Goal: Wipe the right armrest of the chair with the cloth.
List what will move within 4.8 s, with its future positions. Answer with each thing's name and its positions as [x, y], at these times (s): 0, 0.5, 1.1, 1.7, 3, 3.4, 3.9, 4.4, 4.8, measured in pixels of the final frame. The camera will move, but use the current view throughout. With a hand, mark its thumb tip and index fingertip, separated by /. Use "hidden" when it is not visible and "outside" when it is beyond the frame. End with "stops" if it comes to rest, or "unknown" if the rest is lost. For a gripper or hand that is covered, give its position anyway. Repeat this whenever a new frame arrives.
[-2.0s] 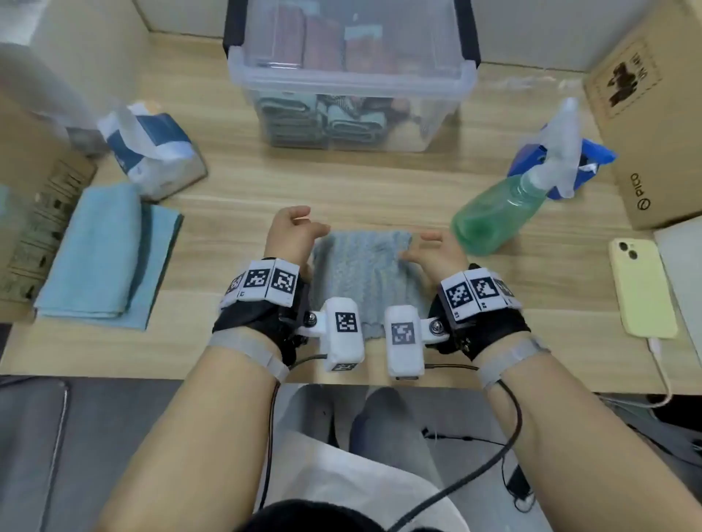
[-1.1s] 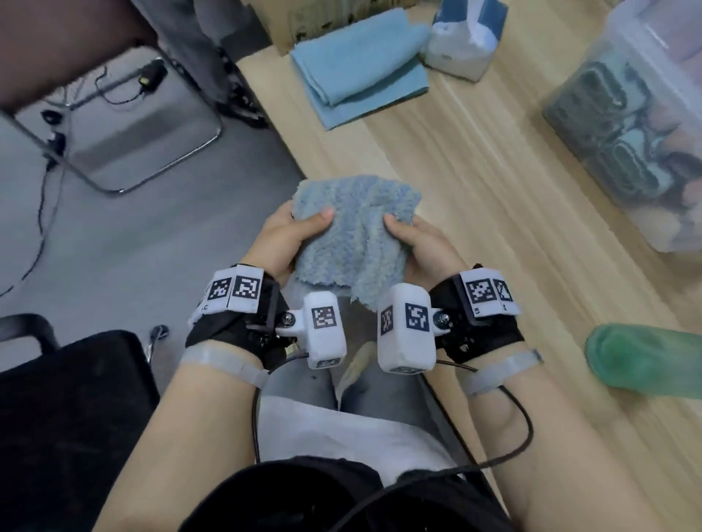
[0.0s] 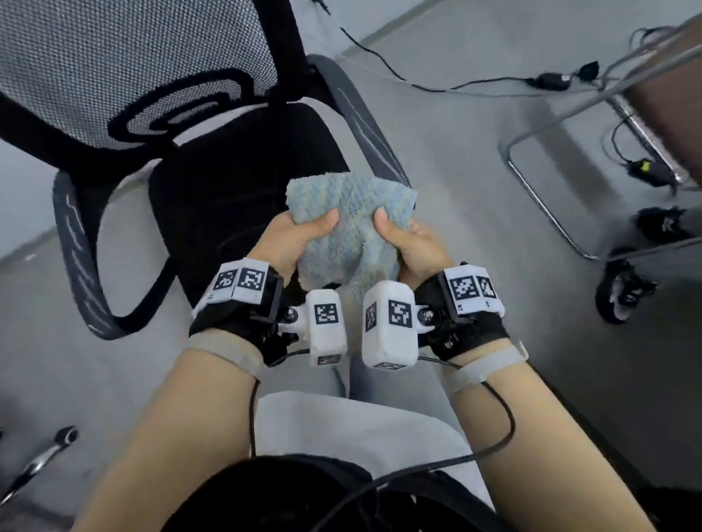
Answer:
light blue-grey fluffy cloth: [350, 225] [437, 135] [380, 169] [372, 134] [386, 157] [366, 117] [361, 113] [369, 140] [399, 194]
black mesh-back office chair: [247, 186] [247, 186] [257, 207] stops
left hand: [338, 213]/[344, 207] [348, 182]/[354, 175] [365, 188]/[375, 188] [374, 203]/[377, 192] [375, 222]/[378, 207] [375, 218]/[378, 216] [383, 220]/[387, 215] [383, 219]/[387, 211] [387, 232]/[390, 203]
right hand: [372, 214]/[355, 219] [415, 145]/[423, 155] [387, 197]/[380, 189] [373, 157]/[369, 149] [390, 174]/[381, 150] [367, 138]/[361, 121] [358, 134]/[352, 121] [372, 167]/[360, 147] [409, 225]/[396, 198]

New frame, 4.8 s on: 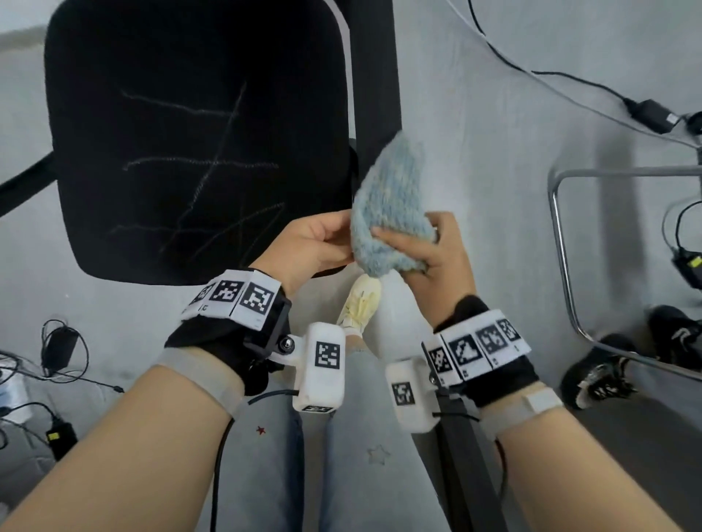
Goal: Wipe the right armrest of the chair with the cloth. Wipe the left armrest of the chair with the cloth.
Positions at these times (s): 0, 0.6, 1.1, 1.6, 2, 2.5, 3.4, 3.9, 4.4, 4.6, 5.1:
light blue-grey fluffy cloth: [391, 206] [399, 164] [375, 66] [396, 215] [199, 140] outside outside outside outside outside outside
black mesh-back office chair: [201, 132] [201, 136] [201, 132] [198, 130] [187, 128] [187, 128] [173, 118] [176, 115] [179, 120] [176, 119] [186, 122]
left hand: [347, 258]/[371, 214] [358, 247]/[381, 185] [352, 213]/[374, 212] [314, 166]/[372, 199] [66, 98]/[173, 110] outside outside outside outside outside outside
right hand: [385, 258]/[378, 217] [387, 220]/[392, 178] [364, 110]/[364, 87] [390, 263]/[389, 221] [197, 125]/[194, 147] outside outside outside outside outside outside

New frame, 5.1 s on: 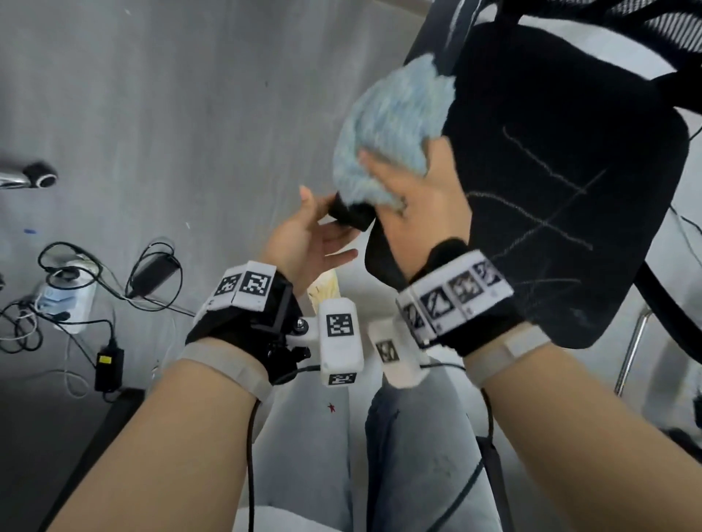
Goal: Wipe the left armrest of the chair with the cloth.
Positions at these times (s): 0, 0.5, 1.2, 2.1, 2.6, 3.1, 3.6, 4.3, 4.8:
light blue-grey fluffy cloth: [392, 129] [384, 125] [366, 179] [461, 8] outside outside [432, 76] [412, 170] [574, 244]
left hand: [306, 185]/[351, 198] [295, 185]/[347, 200] [296, 187]/[347, 198] [382, 157]/[402, 127] [397, 137]/[416, 103] [398, 143]/[428, 106] [393, 145]/[414, 137] [369, 174]/[390, 161] [566, 255]/[609, 163]
right hand: [363, 188]/[356, 144] [356, 189]/[350, 153] [360, 229]/[343, 214] [430, 44]/[432, 32] outside outside [417, 111]/[416, 48] [400, 218]/[403, 161] [580, 232]/[556, 236]

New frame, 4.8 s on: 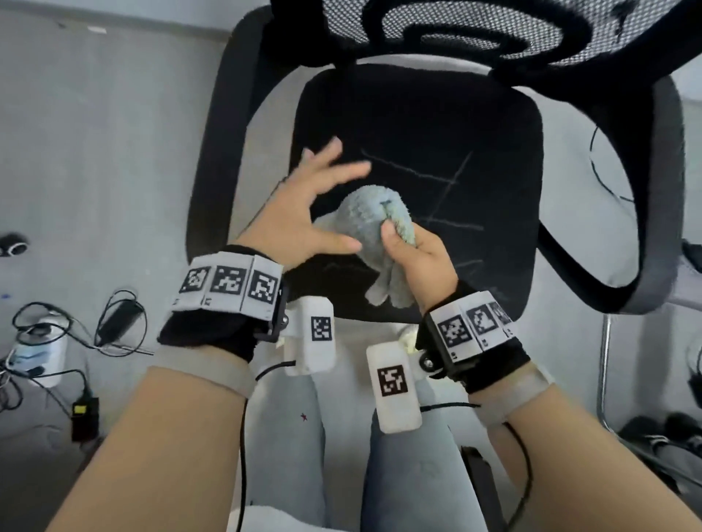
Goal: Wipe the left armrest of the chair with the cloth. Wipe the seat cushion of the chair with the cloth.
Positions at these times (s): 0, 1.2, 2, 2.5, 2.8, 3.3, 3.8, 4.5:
light blue-grey fluffy cloth: [375, 233] [402, 236] [415, 205] [392, 208] [400, 194] [369, 227] stops
left hand: [358, 243]/[368, 161] [341, 262]/[328, 211] [358, 245]/[323, 197] [356, 245]/[322, 197] [356, 247]/[322, 198] [362, 242]/[322, 198] [356, 237]/[324, 198] [354, 231]/[326, 202]
right hand: [374, 221]/[361, 228] [372, 265]/[378, 258] [410, 209]/[409, 190] [386, 218]/[385, 198] [406, 209]/[412, 195] [364, 234]/[360, 217] [376, 225]/[373, 212] [372, 227]/[368, 213]

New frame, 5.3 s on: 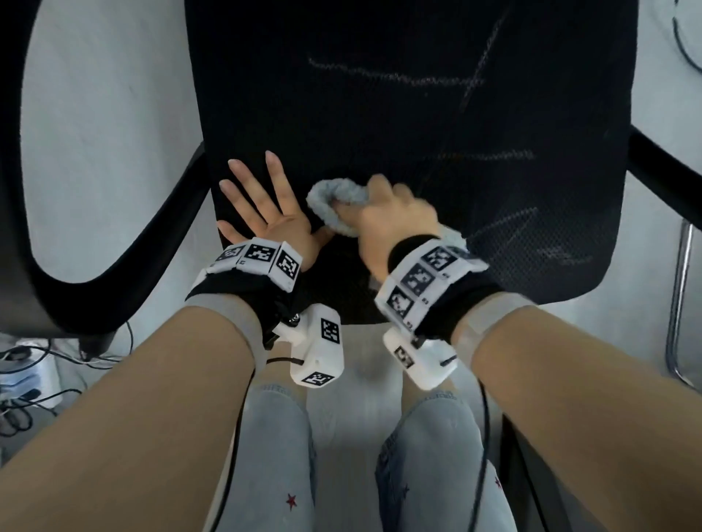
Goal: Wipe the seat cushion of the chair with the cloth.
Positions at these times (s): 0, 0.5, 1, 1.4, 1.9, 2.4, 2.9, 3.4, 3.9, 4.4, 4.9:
light blue-grey fluffy cloth: [360, 211] [379, 201] [418, 37] outside [374, 31] [369, 92] [382, 137] [405, 178] [419, 134] [433, 80] [523, 36]
left hand: [343, 203]/[268, 152] [342, 220]/[268, 154] [362, 189]/[258, 73] [365, 195]/[260, 91] [364, 195]/[264, 88] [364, 183]/[264, 90] [360, 144]/[261, 84] [326, 184]/[253, 77] [352, 197]/[255, 77] [354, 196]/[259, 86] [379, 194]/[344, 60]
right hand: [359, 207]/[355, 186] [380, 215]/[353, 184] [391, 101]/[359, 61] [330, 40]/outside [333, 98]/[309, 61] [329, 143]/[302, 102] [346, 188]/[322, 166] [377, 232]/[349, 199] [381, 175]/[361, 126] [397, 121]/[379, 60] [486, 79]/[473, 9]

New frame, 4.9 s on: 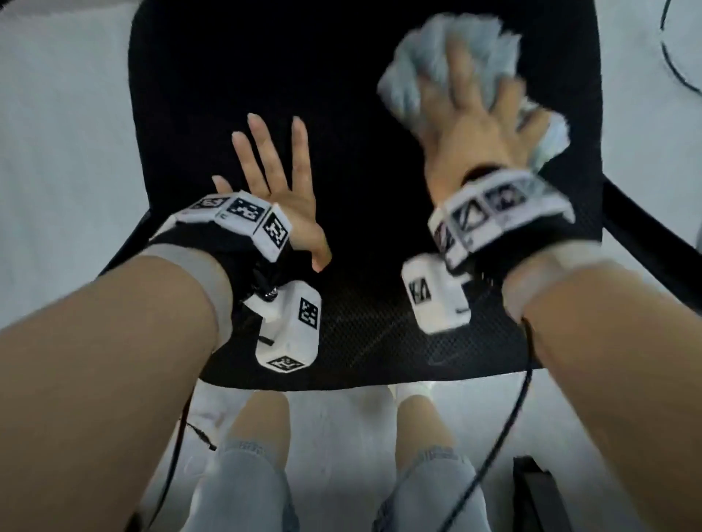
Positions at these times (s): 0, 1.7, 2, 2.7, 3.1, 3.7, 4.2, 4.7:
light blue-grey fluffy cloth: [469, 93] [486, 121] [404, 272] [358, 263] [260, 333] [255, 325] [265, 328] [262, 330]
left hand: [339, 250]/[290, 122] [387, 228]/[296, 113] [332, 304]/[254, 165] [277, 371]/[175, 276] [262, 356]/[168, 280] [265, 361]/[184, 278] [256, 366]/[173, 282] [257, 362]/[174, 281]
right hand: [436, 137]/[415, 69] [431, 158]/[413, 100] [365, 324]/[350, 295] [348, 306]/[314, 268] [240, 382]/[206, 351] [247, 371]/[208, 337] [261, 373]/[217, 340] [252, 373]/[211, 338]

